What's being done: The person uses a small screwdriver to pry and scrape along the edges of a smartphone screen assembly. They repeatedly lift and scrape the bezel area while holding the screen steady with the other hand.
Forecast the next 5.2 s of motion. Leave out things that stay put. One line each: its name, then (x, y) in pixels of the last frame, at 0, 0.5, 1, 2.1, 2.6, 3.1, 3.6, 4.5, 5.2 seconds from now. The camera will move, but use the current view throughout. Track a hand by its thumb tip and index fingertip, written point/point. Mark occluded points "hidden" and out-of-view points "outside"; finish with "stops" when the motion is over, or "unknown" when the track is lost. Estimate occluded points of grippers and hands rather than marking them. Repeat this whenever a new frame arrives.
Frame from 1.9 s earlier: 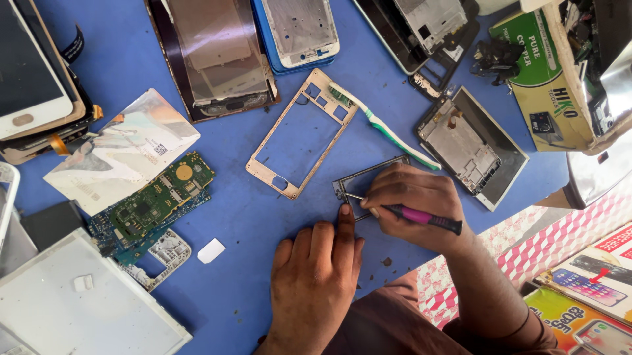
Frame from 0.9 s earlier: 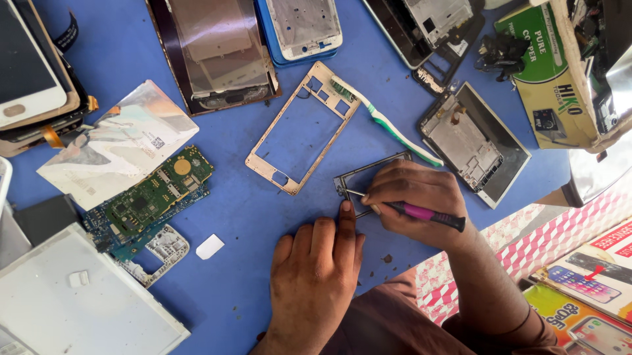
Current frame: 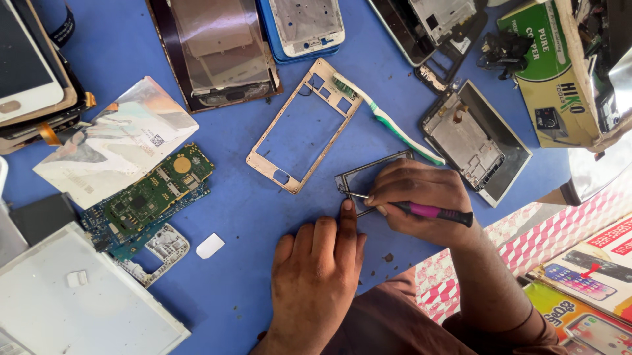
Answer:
small screwdriver with purple and black handle: (417, 209) (416, 209) (414, 209) (410, 208) (408, 211) (410, 209) (406, 210) (410, 208) (403, 215)
right hand: (374, 206)/(376, 198) (373, 205)/(373, 198) (372, 206)/(374, 198) (371, 205)/(370, 195) (368, 205)/(368, 193) (367, 203)/(368, 192) (367, 202)/(367, 191) (369, 206)/(369, 196) (362, 208)/(362, 197)

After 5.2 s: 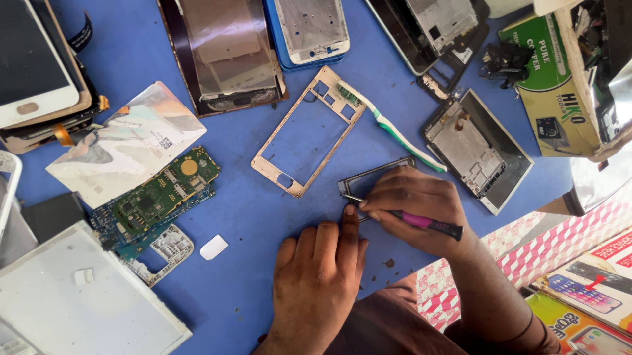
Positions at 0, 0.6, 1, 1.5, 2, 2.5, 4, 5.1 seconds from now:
small screwdriver with purple and black handle: (409, 218) (414, 169) (414, 206) (413, 210) (411, 210) (409, 215) (413, 211) (410, 210)
left hand: (363, 241)/(348, 206) (331, 231)/(323, 223) (353, 244)/(343, 217) (359, 234)/(346, 205) stops
right hand: (368, 210)/(368, 200) (386, 167)/(382, 170) (374, 197)/(374, 194) (373, 203)/(372, 197) (370, 204)/(371, 196) (368, 208)/(369, 197) (372, 206)/(372, 197) (366, 206)/(367, 196)

